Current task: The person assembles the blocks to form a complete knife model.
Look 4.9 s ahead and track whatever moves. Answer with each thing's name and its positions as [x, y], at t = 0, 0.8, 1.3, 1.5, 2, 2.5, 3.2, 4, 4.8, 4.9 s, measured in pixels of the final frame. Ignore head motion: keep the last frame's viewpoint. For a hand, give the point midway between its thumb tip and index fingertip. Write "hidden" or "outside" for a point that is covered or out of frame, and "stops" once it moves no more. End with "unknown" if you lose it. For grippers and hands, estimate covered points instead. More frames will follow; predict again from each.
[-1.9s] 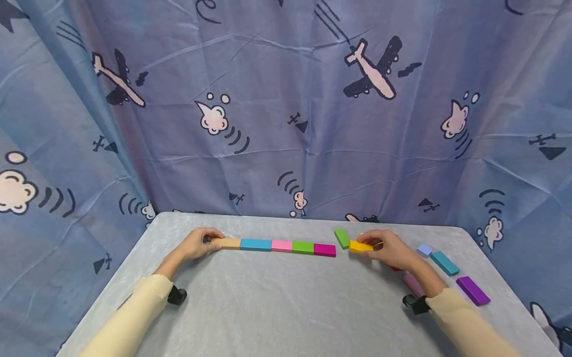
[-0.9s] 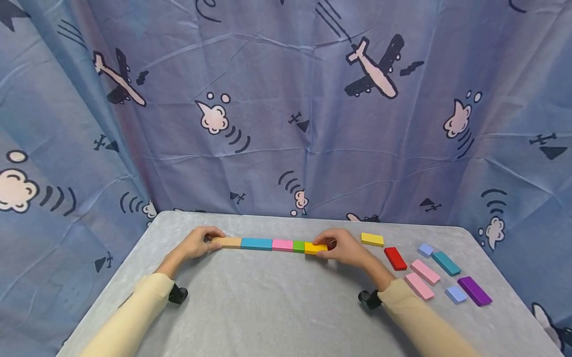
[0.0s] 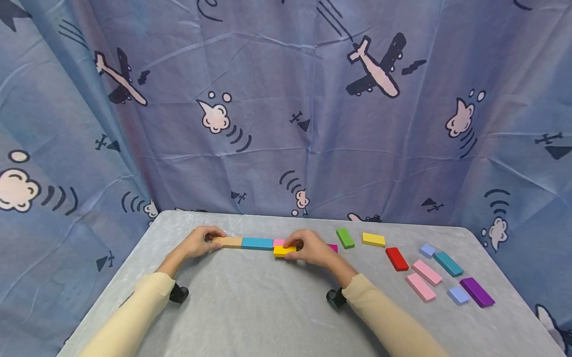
right hand: [294, 252] [291, 255] [291, 256] [292, 256] [292, 256] [291, 255] [320, 234] [349, 231] stops

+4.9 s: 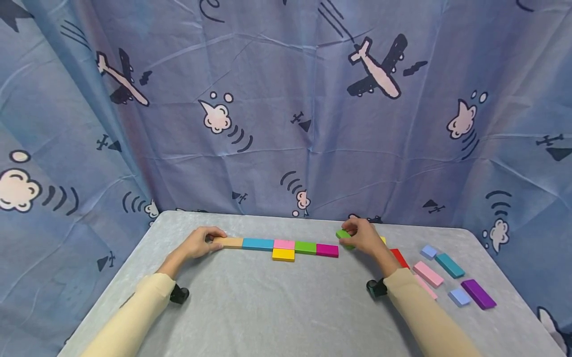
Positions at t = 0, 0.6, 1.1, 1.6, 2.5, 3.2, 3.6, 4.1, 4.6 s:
green block: [346, 238] [348, 231] [344, 234] [342, 238] [313, 242] [291, 243] [280, 245] [270, 247] [264, 248]
right hand: [350, 234] [353, 229] [351, 231] [347, 235] [319, 240] [299, 243] [287, 245] [276, 248] [270, 249]

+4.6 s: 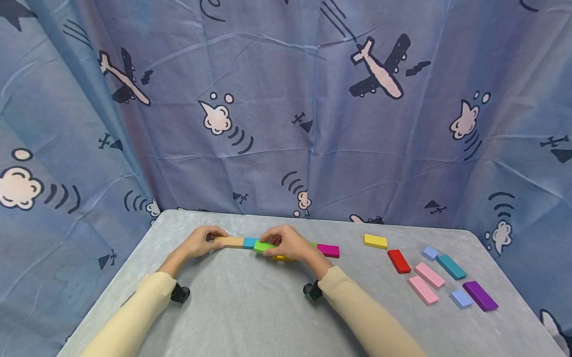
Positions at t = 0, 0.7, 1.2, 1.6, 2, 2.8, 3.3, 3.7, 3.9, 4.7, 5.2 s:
right hand: [271, 248] [269, 249] [268, 251] [270, 249] [266, 250] [255, 250] [256, 251] [258, 247] [266, 242] [326, 244] [374, 250]

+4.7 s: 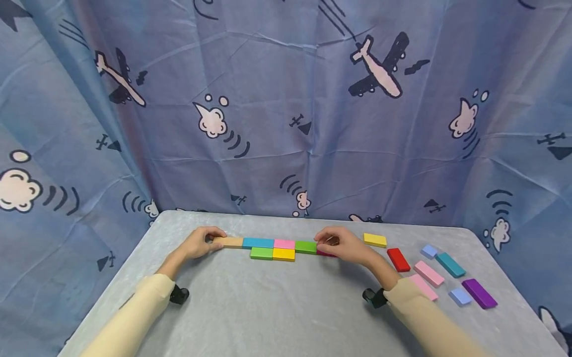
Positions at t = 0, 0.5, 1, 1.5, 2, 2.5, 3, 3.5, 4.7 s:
light pink block: [424, 288] [424, 288] [424, 288] [424, 288] [425, 290] [425, 289] [420, 290] [391, 285] [339, 274]
right hand: [325, 244] [373, 250] [416, 268] [435, 285] [433, 290] [431, 291] [427, 291] [400, 285] [349, 272]

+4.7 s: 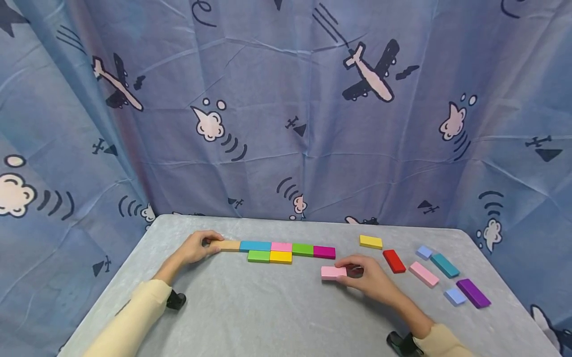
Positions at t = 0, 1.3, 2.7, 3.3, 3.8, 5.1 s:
light pink block: [334, 274] [282, 269] stops
right hand: [344, 272] [294, 268] stops

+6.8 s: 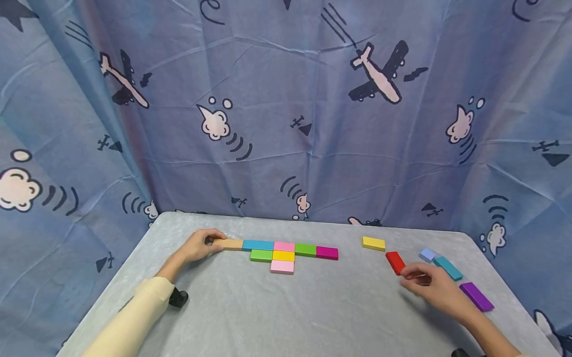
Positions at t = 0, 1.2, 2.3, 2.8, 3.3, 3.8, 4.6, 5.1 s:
red block: [397, 263] [397, 263] [397, 262] [389, 258] [372, 257] [355, 256] [324, 256] [304, 256]
right hand: [408, 278] [406, 266] [409, 265] [400, 261] [384, 258] [368, 258] [336, 257] [317, 257]

